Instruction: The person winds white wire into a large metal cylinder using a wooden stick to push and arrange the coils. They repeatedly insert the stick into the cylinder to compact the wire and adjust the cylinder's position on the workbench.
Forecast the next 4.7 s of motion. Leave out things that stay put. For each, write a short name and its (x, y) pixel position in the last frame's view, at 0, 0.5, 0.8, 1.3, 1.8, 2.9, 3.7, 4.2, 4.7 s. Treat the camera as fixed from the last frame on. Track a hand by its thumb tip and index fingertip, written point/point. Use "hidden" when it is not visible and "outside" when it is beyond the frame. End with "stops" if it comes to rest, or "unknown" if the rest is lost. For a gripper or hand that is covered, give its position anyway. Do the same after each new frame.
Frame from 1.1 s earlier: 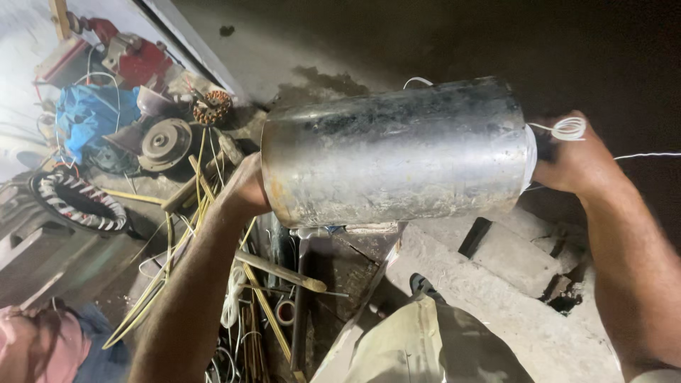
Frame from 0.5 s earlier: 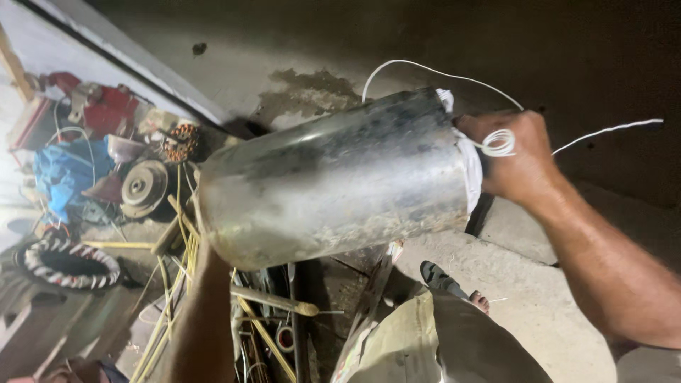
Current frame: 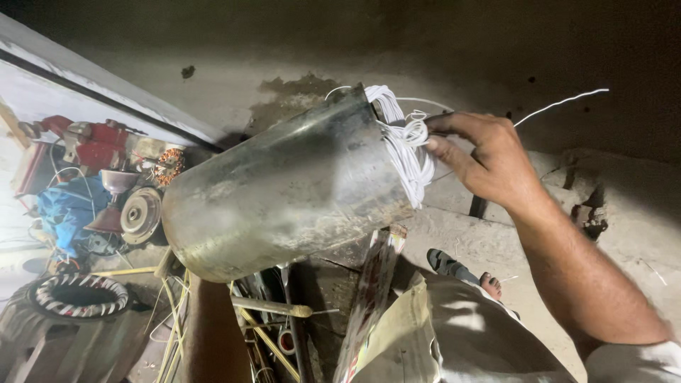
large metal cylinder with white wire coils: (293, 186) (272, 192) (271, 189) (277, 179) (296, 168) (281, 188) (285, 180) (289, 181) (295, 185)
left hand: (238, 201)/(230, 192) (229, 202)/(219, 194) (235, 197)/(223, 187) (246, 159)/(234, 146) (247, 160)/(236, 144) (165, 247)/(174, 198) (176, 168)/(211, 127) (172, 173)/(201, 131) (165, 135)/(201, 121)
right hand: (431, 148)/(430, 134) (409, 227)/(417, 172) (396, 248)/(414, 175) (391, 294)/(417, 235) (430, 305)/(429, 308) (379, 279)/(388, 250) (364, 304)/(358, 289) (362, 289)/(359, 274) (334, 308)/(341, 297)

